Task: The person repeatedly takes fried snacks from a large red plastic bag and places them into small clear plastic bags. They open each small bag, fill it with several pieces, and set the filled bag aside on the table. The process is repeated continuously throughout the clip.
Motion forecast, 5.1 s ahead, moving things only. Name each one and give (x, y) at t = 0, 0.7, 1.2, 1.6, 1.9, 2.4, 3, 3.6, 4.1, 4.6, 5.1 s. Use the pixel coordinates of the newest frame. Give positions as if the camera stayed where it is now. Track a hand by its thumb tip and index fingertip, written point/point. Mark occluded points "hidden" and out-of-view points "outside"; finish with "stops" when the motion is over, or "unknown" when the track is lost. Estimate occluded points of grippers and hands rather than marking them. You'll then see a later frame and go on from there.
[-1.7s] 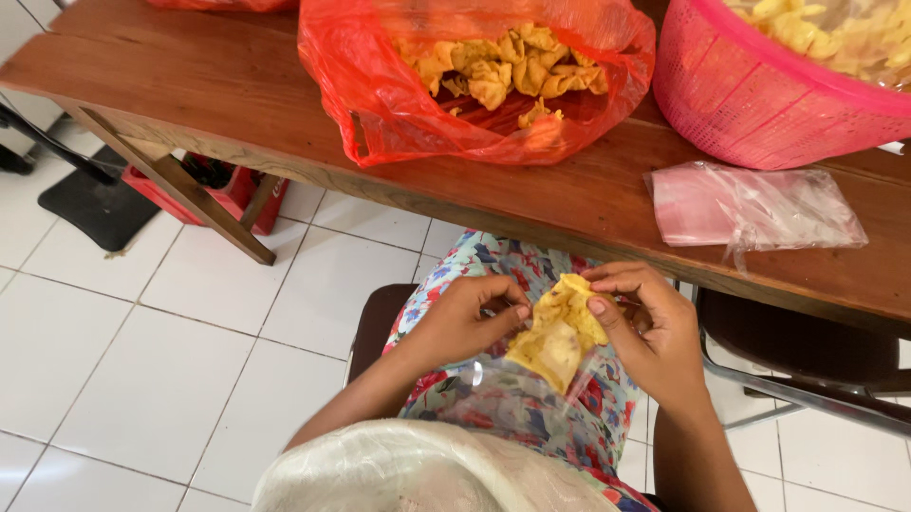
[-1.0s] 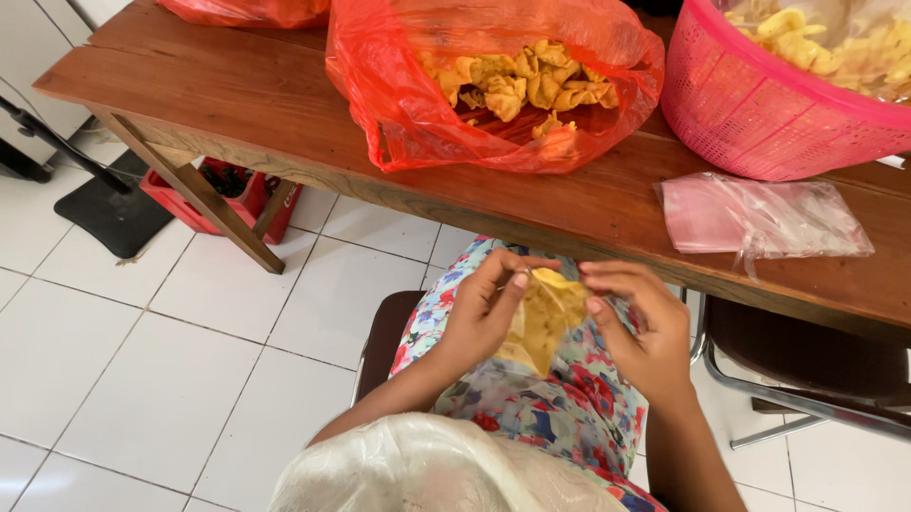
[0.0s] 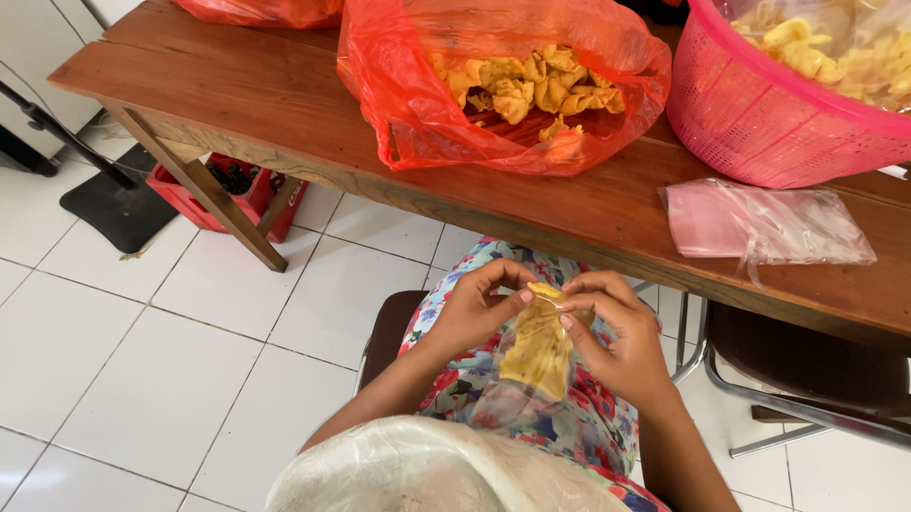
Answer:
small clear plastic bag: (531, 363) (523, 372) (516, 369) (517, 380) (526, 371) (550, 293) (537, 339) (532, 346) (551, 277) (557, 272) (538, 282)
flat rectangular yellow cracker: (539, 341) (529, 350) (524, 353) (526, 365) (536, 355) (559, 281) (548, 320) (533, 329) (547, 275) (549, 278) (529, 299)
left hand: (527, 293)/(531, 283) (525, 305)/(517, 301) (518, 302)/(527, 286) (540, 331)/(541, 317) (551, 302)/(546, 299) (591, 230)/(585, 225) (575, 240)/(563, 240) (593, 247)/(581, 241) (551, 249)/(572, 217) (552, 235)/(580, 204) (508, 282)/(570, 273)
right hand: (563, 318)/(565, 307) (553, 322)/(563, 317) (557, 336)/(569, 329) (559, 344)/(574, 336) (567, 324)/(580, 316) (601, 264)/(612, 250) (591, 260)/(600, 259) (581, 291)/(572, 268) (591, 259)/(584, 237) (595, 266)/(580, 245) (576, 257)/(566, 252)

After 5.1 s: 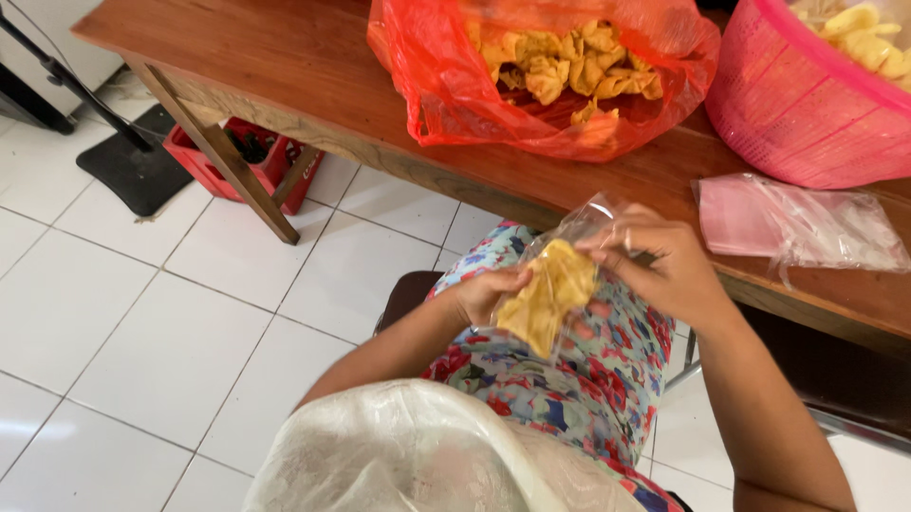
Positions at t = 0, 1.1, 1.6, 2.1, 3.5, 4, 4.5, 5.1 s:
small clear plastic bag: (558, 277) (538, 262) (525, 239) (520, 232) (523, 210) (525, 187) (499, 6) outside
flat rectangular yellow cracker: (548, 294) (530, 285) (511, 259) (509, 248) (509, 228) (510, 206) (497, 55) (446, 14)
open red plastic bag of fried snacks: (541, 70) (541, 70) (541, 70) (541, 70) (537, 43) (543, 35) (545, 24) (545, 24)
left hand: (528, 276)/(590, 271) (526, 292)/(568, 261) (472, 231)/(546, 247) (484, 221)/(548, 232) (495, 203)/(517, 177) (497, 184)/(530, 158) (472, 5)/(506, 13) outside
right hand: (599, 254)/(589, 248) (598, 257)/(590, 255) (560, 114)/(567, 72) (592, 120)/(596, 98) (688, 73)/(679, 30) (626, 50)/(623, 32) (594, 95)/(579, 75) (608, 111)/(630, 99)

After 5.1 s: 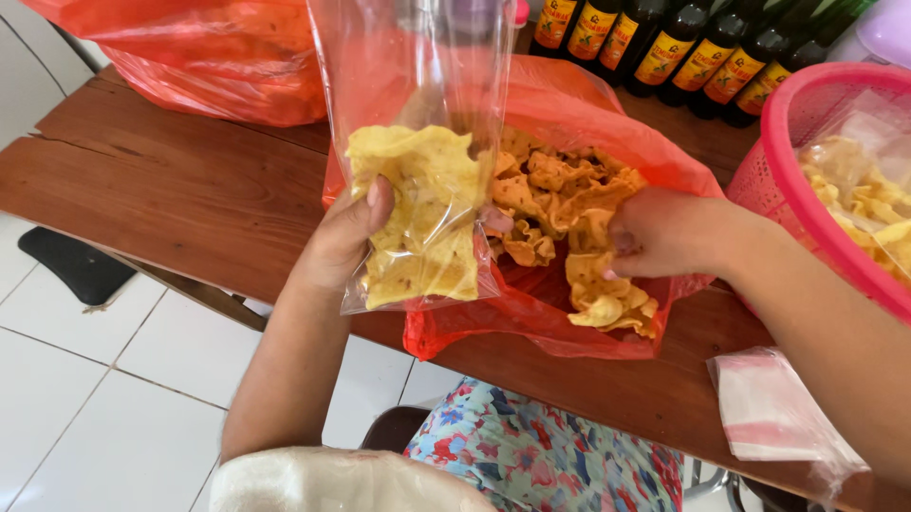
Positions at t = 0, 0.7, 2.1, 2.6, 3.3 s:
small clear plastic bag: (417, 149) (510, 117) (492, 127) (491, 144) (488, 224)
flat rectangular yellow cracker: (417, 216) (493, 194) (477, 200) (472, 198) (466, 270)
curled yellow cracker: hidden hidden hidden (566, 183) (659, 249)
left hand: (377, 193)/(429, 154) (475, 161)/(522, 125) (459, 183)/(505, 93) (416, 137)/(495, 135) (436, 220)/(499, 218)
right hand: (609, 267)/(634, 250) (560, 140)/(545, 106) (582, 144)/(561, 156) (596, 157)/(569, 163) (717, 258)/(689, 221)

